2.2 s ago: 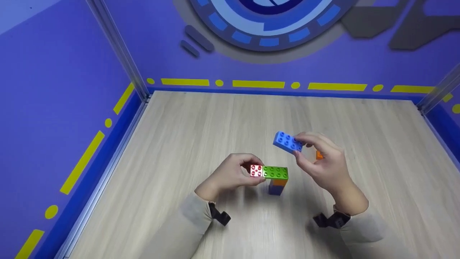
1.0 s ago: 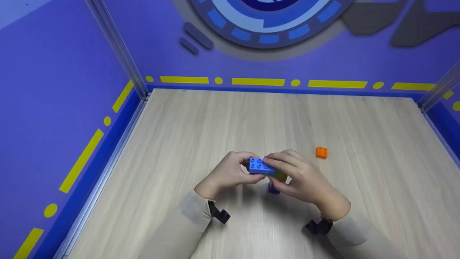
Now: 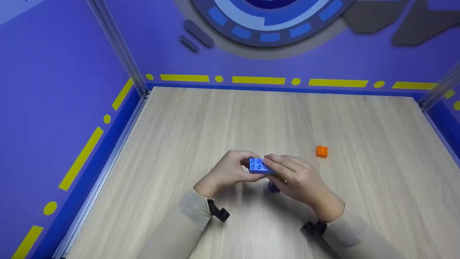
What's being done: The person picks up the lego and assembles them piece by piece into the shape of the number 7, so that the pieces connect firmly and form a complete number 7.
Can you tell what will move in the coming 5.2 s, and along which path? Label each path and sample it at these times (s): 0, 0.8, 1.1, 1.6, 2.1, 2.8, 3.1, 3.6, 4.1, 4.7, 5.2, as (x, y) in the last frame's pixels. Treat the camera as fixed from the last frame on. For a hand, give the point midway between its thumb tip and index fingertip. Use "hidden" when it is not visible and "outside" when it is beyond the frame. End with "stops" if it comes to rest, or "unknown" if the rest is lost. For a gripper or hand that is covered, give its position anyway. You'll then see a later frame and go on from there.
orange 2x2 brick: (322, 151) (322, 151) (322, 151) (322, 151) (322, 151) (322, 151) (322, 151) (322, 151) (322, 150) (310, 144) (297, 150)
right hand: (267, 170) (268, 169) (268, 169) (268, 170) (267, 170) (267, 171) (271, 166) (314, 143) (324, 153) (310, 147) (298, 153)

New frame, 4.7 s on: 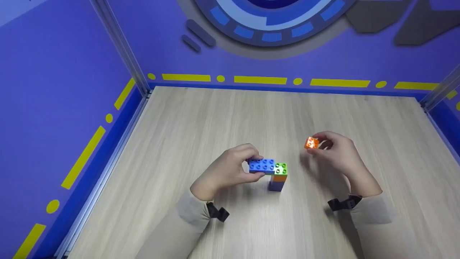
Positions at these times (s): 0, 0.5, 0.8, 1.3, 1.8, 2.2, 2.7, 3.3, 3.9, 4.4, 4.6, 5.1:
light blue 2x4 brick: (262, 166) (263, 166) (264, 166) (264, 166) (264, 166) (264, 166) (264, 166) (264, 166) (264, 166) (263, 167) (264, 167) (264, 154)
orange 2x2 brick: (312, 144) (300, 149) (293, 157) (284, 165) (285, 165) (285, 165) (285, 165) (285, 165) (284, 165) (282, 166) (283, 166) (282, 155)
red 2x2 plate: hidden hidden hidden hidden hidden hidden hidden hidden hidden (256, 175) (256, 171) (257, 162)
left hand: (263, 171) (266, 171) (267, 171) (267, 171) (267, 170) (266, 171) (266, 170) (266, 171) (266, 171) (264, 170) (264, 170) (263, 157)
right hand: (312, 147) (299, 153) (293, 161) (284, 169) (282, 169) (282, 169) (282, 169) (282, 169) (281, 169) (283, 169) (282, 169) (282, 159)

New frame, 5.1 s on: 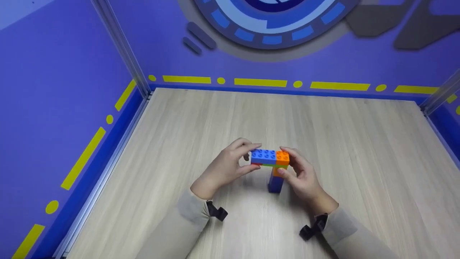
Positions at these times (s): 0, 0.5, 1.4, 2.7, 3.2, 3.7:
light blue 2x4 brick: (264, 157) (262, 146) (254, 144) (250, 147) stops
orange 2x2 brick: (282, 158) (280, 146) (270, 145) (265, 148) stops
red 2x2 plate: (257, 164) (257, 152) (249, 149) (245, 152) stops
blue and orange brick stack with green plate: (277, 176) (277, 169) (270, 167) (264, 169) stops
left hand: (263, 159) (255, 151) (248, 148) (245, 152) stops
right hand: (282, 161) (283, 158) (275, 165) (270, 177) stops

